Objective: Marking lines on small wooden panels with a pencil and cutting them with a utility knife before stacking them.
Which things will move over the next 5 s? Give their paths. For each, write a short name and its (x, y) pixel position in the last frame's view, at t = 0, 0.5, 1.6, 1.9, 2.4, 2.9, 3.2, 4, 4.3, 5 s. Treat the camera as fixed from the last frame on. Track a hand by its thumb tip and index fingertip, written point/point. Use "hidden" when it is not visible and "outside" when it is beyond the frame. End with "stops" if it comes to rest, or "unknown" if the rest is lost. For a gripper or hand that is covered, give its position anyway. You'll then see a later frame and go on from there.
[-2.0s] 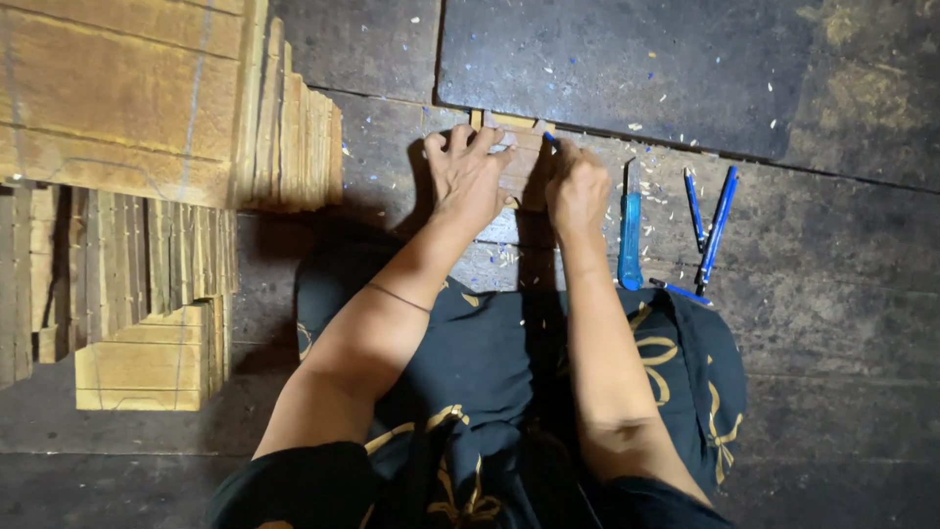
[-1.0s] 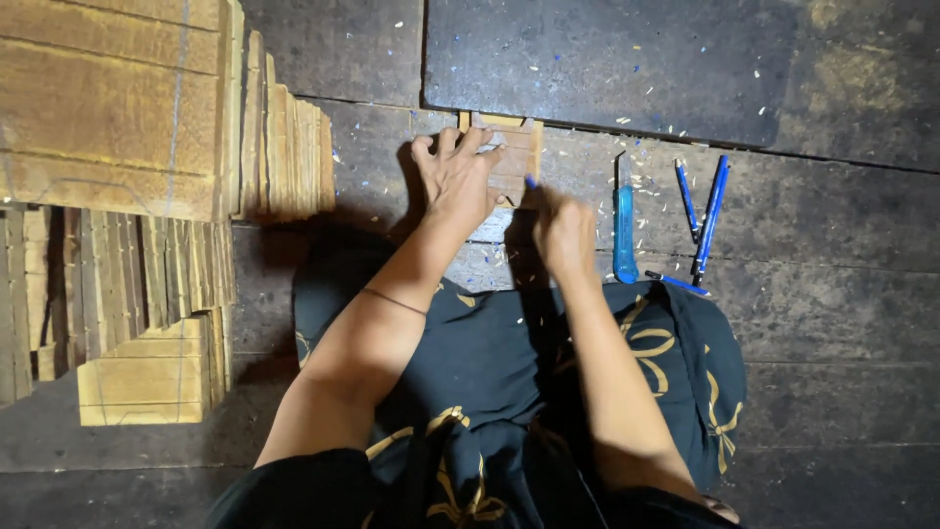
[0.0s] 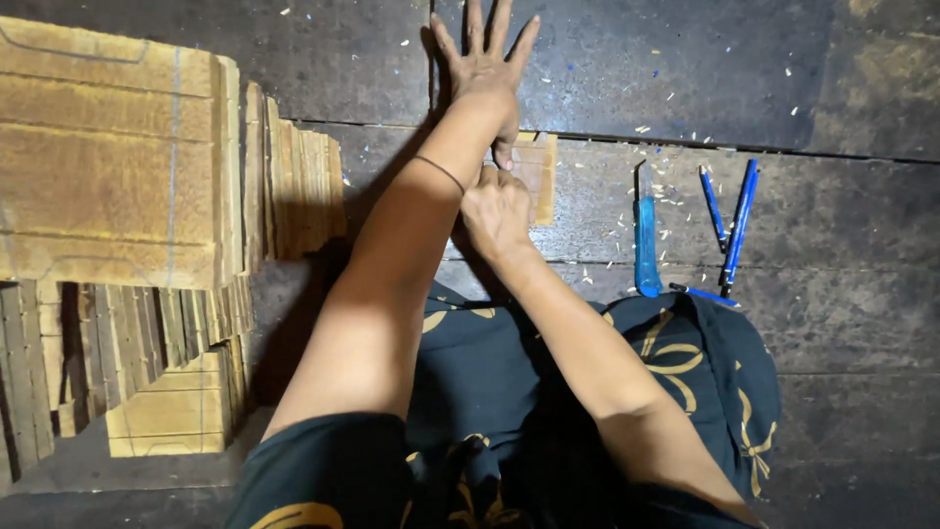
blue marking pen: (492, 159) hidden (493, 248) (528, 153) hidden hidden hidden (526, 247) (518, 237) (519, 235)
left hand: (499, 154)/(535, 17) (512, 169)/(522, 10) (475, 158)/(481, 38) (499, 164)/(432, 65) (498, 164)/(439, 60) (497, 170)/(443, 60) (492, 155)/(462, 71) (510, 207)/(517, 160) stops
right hand: (482, 197)/(480, 185) (490, 238)/(487, 207) (518, 281)/(509, 256) (543, 162)/(535, 151) (523, 136)/(522, 147) (545, 134)/(549, 141) (532, 171)/(533, 163) (531, 264)/(531, 247) (517, 252)/(517, 241) (522, 247)/(526, 234)

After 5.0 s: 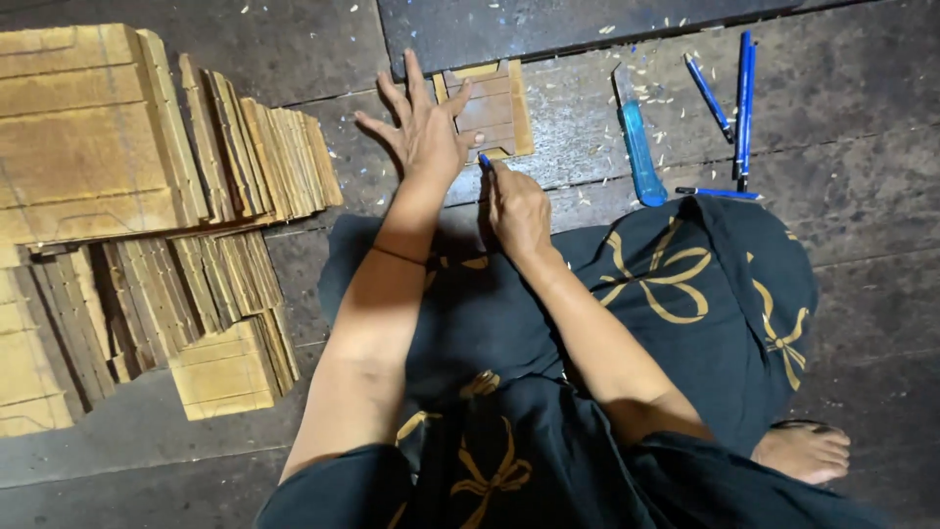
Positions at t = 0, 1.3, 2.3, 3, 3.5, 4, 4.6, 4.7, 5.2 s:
blue marking pen: (486, 163) (481, 167) (563, 93) (580, 160) (591, 204) (577, 226) stops
brown notched template: (483, 113) (483, 113) (510, 110) (588, 153) stops
bundle of small marked wooden panels: (483, 112) (483, 112) (483, 112) (501, 152) (245, 416) (209, 393) (195, 405) (184, 409) (271, 398)
left hand: (472, 141)/(473, 92) (473, 140)/(473, 91) (436, 126)/(409, 86) (537, 211)/(453, 119) (297, 441)/(163, 424) (245, 393)/(94, 394) (138, 407)/(173, 369) (125, 422)/(164, 382) (256, 426)/(239, 392)
right hand: (491, 174)/(493, 161) (489, 179)/(492, 183) (492, 153)/(542, 99) (618, 210)/(618, 193) (589, 215)/(588, 199) (554, 239)/(581, 194) (157, 421)/(241, 341) (153, 413)/(241, 339) (256, 405)/(286, 333)

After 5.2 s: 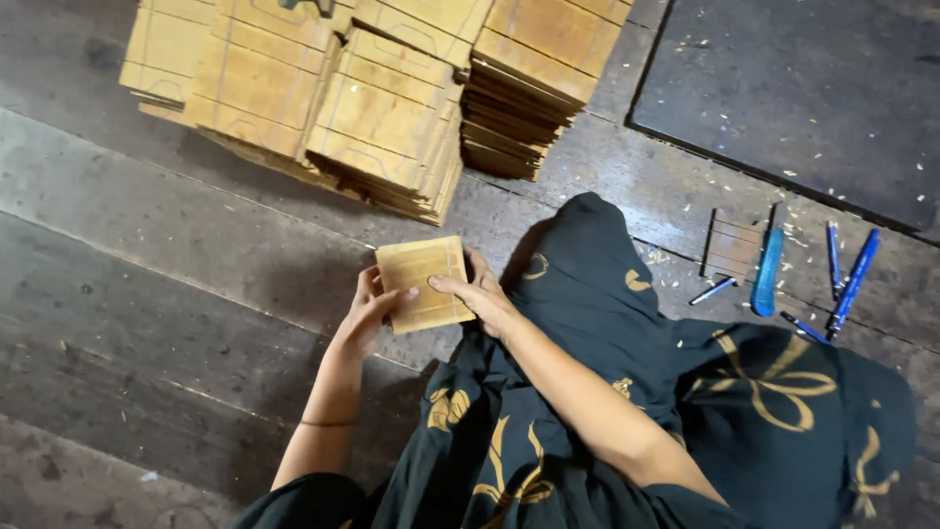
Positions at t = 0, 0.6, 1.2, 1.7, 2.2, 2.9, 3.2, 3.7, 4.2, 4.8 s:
bundle of small marked wooden panels: (425, 282) (411, 296) (399, 305) (426, 304) (499, 259) (486, 202) (491, 198) (489, 196) (488, 193) (491, 189)
short stack of small wooden panels: hidden (407, 270) (395, 279) (421, 263) (453, 239) hidden hidden hidden hidden hidden
left hand: (416, 293)/(390, 267) (408, 346)/(344, 253) (405, 343)/(339, 262) (419, 344)/(376, 244) (444, 290)/(407, 229) (475, 233)/(446, 237) (485, 224)/(447, 232) (481, 213)/(463, 217) (479, 199)/(471, 212) (458, 182)/(473, 187)
right hand: (432, 276)/(457, 243) (429, 341)/(446, 235) (413, 342)/(425, 248) (434, 335)/(458, 250) (509, 262)/(508, 245) (487, 199)/(494, 206) (494, 197)/(497, 204) (501, 185)/(512, 202) (519, 172)/(530, 194) (499, 208)/(513, 197)

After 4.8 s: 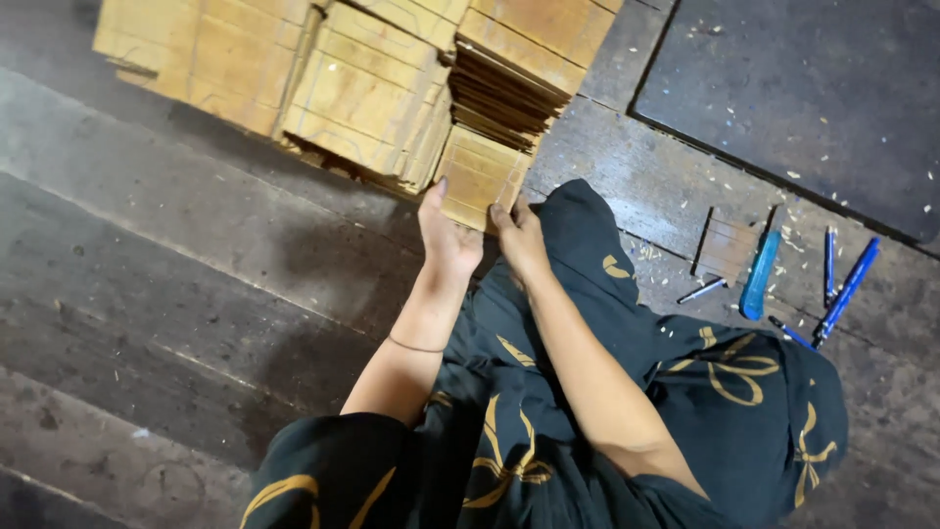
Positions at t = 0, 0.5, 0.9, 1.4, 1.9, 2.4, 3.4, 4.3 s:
left hand: (445, 170)/(463, 175) (455, 191)/(423, 212) (451, 188)/(423, 207) (445, 190)/(419, 206) (446, 185)/(422, 205) (453, 186)/(419, 202) stops

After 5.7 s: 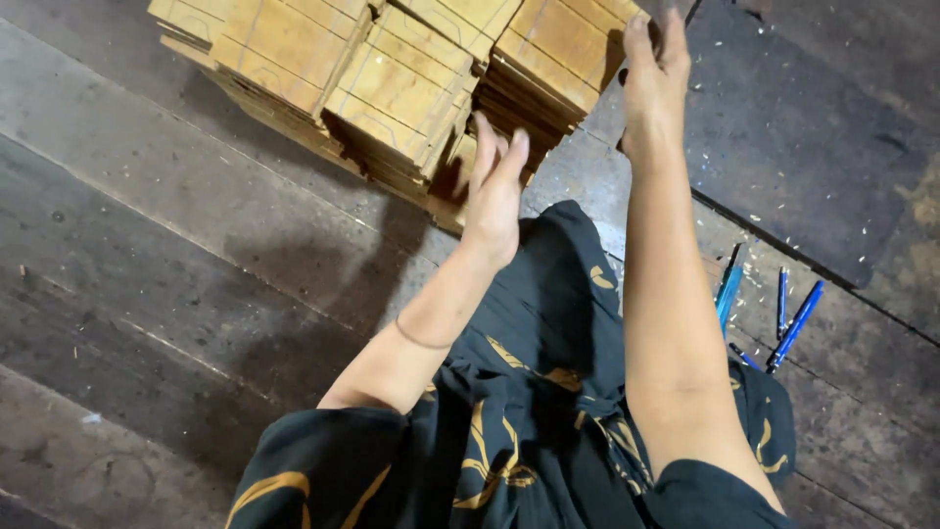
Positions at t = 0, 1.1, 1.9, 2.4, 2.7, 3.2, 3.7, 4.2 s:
bundle of small marked wooden panels: (461, 173) (461, 173) (461, 173) (461, 173) (461, 173) (487, 172) (481, 180) (484, 182)
left hand: (524, 139)/(477, 120) (576, 93)/(518, 86) (552, 73)/(502, 80) (507, 144)/(497, 131) (465, 226)/(434, 227) (412, 184)/(446, 178) (407, 188)/(440, 200) (452, 199)/(423, 207)
right hand: (637, 21)/outside (622, 26)/outside (632, 9)/outside (696, 47)/(675, 45) (681, 64)/(641, 46) (544, 142)/(510, 162) (524, 164)/(513, 182) (499, 203)/(502, 203)

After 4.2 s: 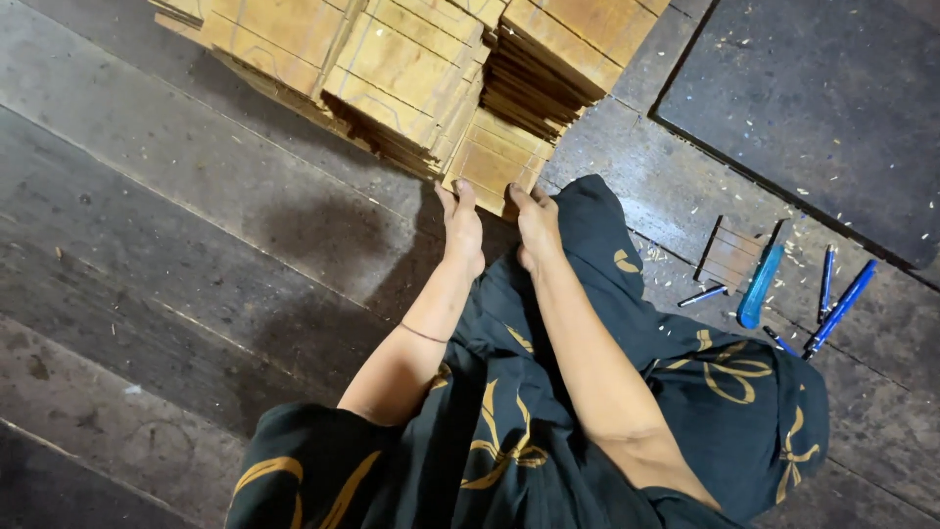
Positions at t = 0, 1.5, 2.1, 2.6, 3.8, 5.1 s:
bundle of small marked wooden panels: (496, 165) (507, 179) (510, 176) (510, 176) (523, 219) (450, 239)
bunch of grooved yellow wooden panels: (398, 68) (398, 68) (398, 68) (398, 68) (402, 60) (238, 170)
left hand: (463, 182)/(435, 188) (452, 161)/(408, 72) (424, 116)/(434, 107) (424, 132)/(424, 126) (405, 132)/(403, 133) (236, 256)/(240, 285)
right hand: (516, 181)/(520, 180) (506, 174)/(539, 195) (509, 182)/(544, 197) (509, 184)/(543, 204) (519, 226)/(537, 223) (515, 215)/(518, 202)

